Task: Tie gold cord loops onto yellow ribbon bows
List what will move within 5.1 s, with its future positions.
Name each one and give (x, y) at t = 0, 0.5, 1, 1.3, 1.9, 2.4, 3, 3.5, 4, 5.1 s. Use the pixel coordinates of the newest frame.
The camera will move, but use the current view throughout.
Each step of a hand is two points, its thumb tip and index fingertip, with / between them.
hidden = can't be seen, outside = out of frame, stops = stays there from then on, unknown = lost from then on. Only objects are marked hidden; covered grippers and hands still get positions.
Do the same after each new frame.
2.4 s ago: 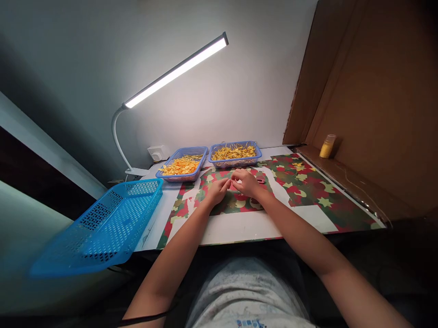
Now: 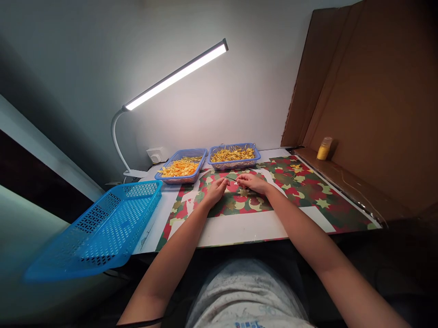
gold cord: (233, 180) (233, 180) (233, 180) (233, 180) (235, 175) (243, 178) (250, 166) (270, 175) (276, 168) hidden
handful of yellow ribbon bows: hidden hidden hidden hidden hidden hidden hidden hidden (176, 144) (212, 187)
left hand: (228, 179)/(228, 187) (228, 179)/(228, 187) (228, 179)/(228, 187) (229, 179)/(228, 187) (232, 169)/(233, 177) (257, 193)/(252, 199) (228, 176)/(230, 169) unknown
right hand: (235, 181)/(239, 184) (235, 181)/(240, 184) (234, 181)/(239, 185) (235, 180)/(240, 185) (236, 178)/(237, 181) (240, 165)/(241, 171) (264, 164)/(262, 166) (274, 171)/(271, 171) (278, 166)/(276, 165) (224, 196)/(232, 193)

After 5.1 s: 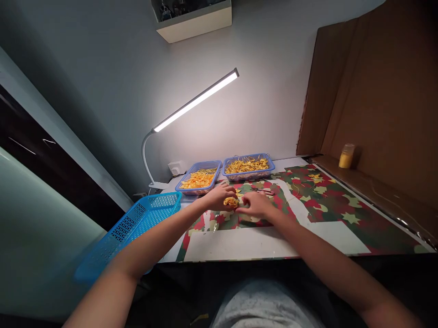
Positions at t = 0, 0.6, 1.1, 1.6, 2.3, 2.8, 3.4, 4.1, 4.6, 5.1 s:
yellow ribbon bow: hidden hidden hidden hidden (236, 195) (234, 198) (236, 202) stops
left hand: (231, 206)/(236, 199) (223, 192)/(226, 189) (222, 198)/(224, 194) (236, 195)/(236, 195) (236, 195)/(234, 194) (231, 193)/(232, 193) (235, 200)/(236, 198) (234, 202)/(235, 202) (235, 204)/(236, 206) (235, 205)/(235, 207)
right hand: (240, 207)/(247, 205) (259, 181)/(258, 183) (238, 202)/(238, 198) (241, 195)/(238, 195) (238, 196)/(237, 192) (236, 200)/(238, 201) (240, 204)/(239, 202) (240, 205)/(242, 207) stops

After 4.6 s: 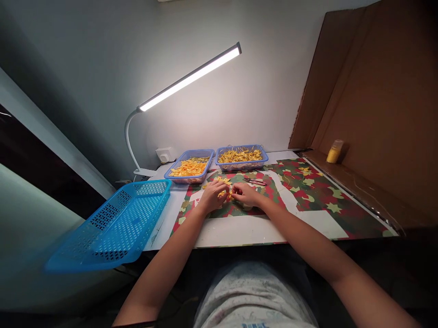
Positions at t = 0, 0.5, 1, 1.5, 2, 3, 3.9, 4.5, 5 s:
yellow ribbon bow: hidden hidden hidden hidden hidden hidden (218, 189) (226, 183) (227, 192)
left hand: (228, 193)/(228, 194) (227, 194)/(227, 196) (227, 194)/(226, 196) (230, 194)/(226, 197) (230, 194)/(226, 198) (230, 188)/(229, 195) (221, 190)/(223, 190) (228, 188)/(226, 186) (230, 194)/(224, 195)
right hand: (233, 195)/(235, 196) (232, 195)/(235, 196) (234, 193)/(237, 196) (231, 193)/(234, 195) (231, 194)/(235, 196) (230, 188)/(232, 194) (233, 190)/(234, 191) (232, 185)/(228, 184) (232, 193)/(231, 193)

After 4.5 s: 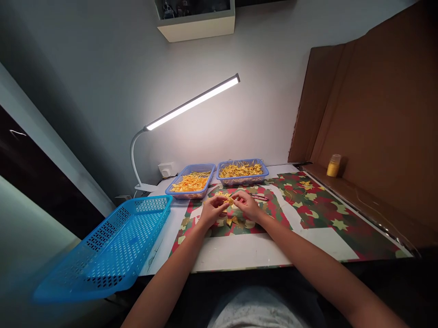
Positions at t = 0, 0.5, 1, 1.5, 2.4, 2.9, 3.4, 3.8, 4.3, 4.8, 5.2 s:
yellow ribbon bow: (228, 199) (229, 208) (229, 206) (231, 207) (231, 210) (231, 214) (231, 214) (231, 214) hidden hidden hidden
yellow ribbon bow: hidden hidden hidden hidden hidden hidden hidden (220, 194) (228, 202) (230, 209) (232, 209)
left hand: (230, 203)/(228, 201) (232, 210)/(226, 211) (228, 210)/(227, 212) (233, 208)/(227, 213) (223, 201)/(220, 203) (216, 209)/(217, 207) (216, 204)/(217, 205) (220, 195)/(219, 199) (229, 201)/(227, 199) (232, 207)/(230, 205) (231, 209)/(230, 211)
right hand: (234, 201)/(230, 200) (234, 210)/(233, 209) (233, 210)/(234, 210) (232, 210)/(236, 211) (235, 210)/(237, 210) (239, 209)/(236, 208) (239, 209)/(235, 208) (230, 204)/(230, 200) (229, 205)/(229, 206) (236, 209)/(234, 210) (236, 209)/(236, 211)

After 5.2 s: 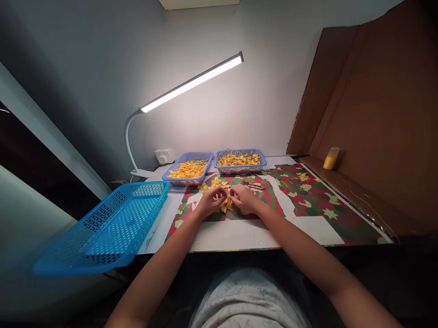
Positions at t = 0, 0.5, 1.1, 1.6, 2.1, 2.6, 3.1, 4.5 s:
yellow ribbon bow: hidden hidden hidden hidden (212, 190) (218, 189) (224, 188) (229, 200)
left hand: (227, 196)/(226, 198) (226, 200)/(224, 201) (229, 198)/(223, 200) (229, 198)/(224, 201) (216, 193)/(216, 192) (212, 191)/(212, 193) (225, 191)/(225, 190) (229, 199)/(228, 200)
right hand: (232, 197)/(232, 199) (231, 196)/(233, 200) (233, 197)/(233, 200) (233, 198)/(234, 199) (239, 186)/(240, 186) (235, 191)/(237, 190) (225, 187)/(222, 186) (233, 199)/(232, 199)

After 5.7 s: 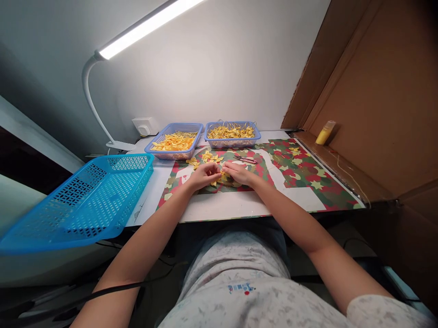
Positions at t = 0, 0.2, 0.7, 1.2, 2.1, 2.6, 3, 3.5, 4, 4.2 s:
left hand: (223, 175)/(218, 176) (223, 174)/(216, 178) (221, 170)/(217, 171) (219, 169)/(216, 165) (219, 172)/(218, 170) (217, 174)/(217, 176) (220, 172)/(215, 175) (217, 173)/(212, 175) (203, 167)/(207, 166) (206, 171)/(213, 170)
right hand: (222, 168)/(227, 173) (222, 168)/(227, 173) (223, 166)/(223, 171) (218, 168)/(222, 169) (222, 171)/(225, 173) (223, 172)/(225, 174) (222, 170)/(226, 174) (222, 169)/(224, 172) (220, 169)/(215, 168) (219, 169)/(214, 168)

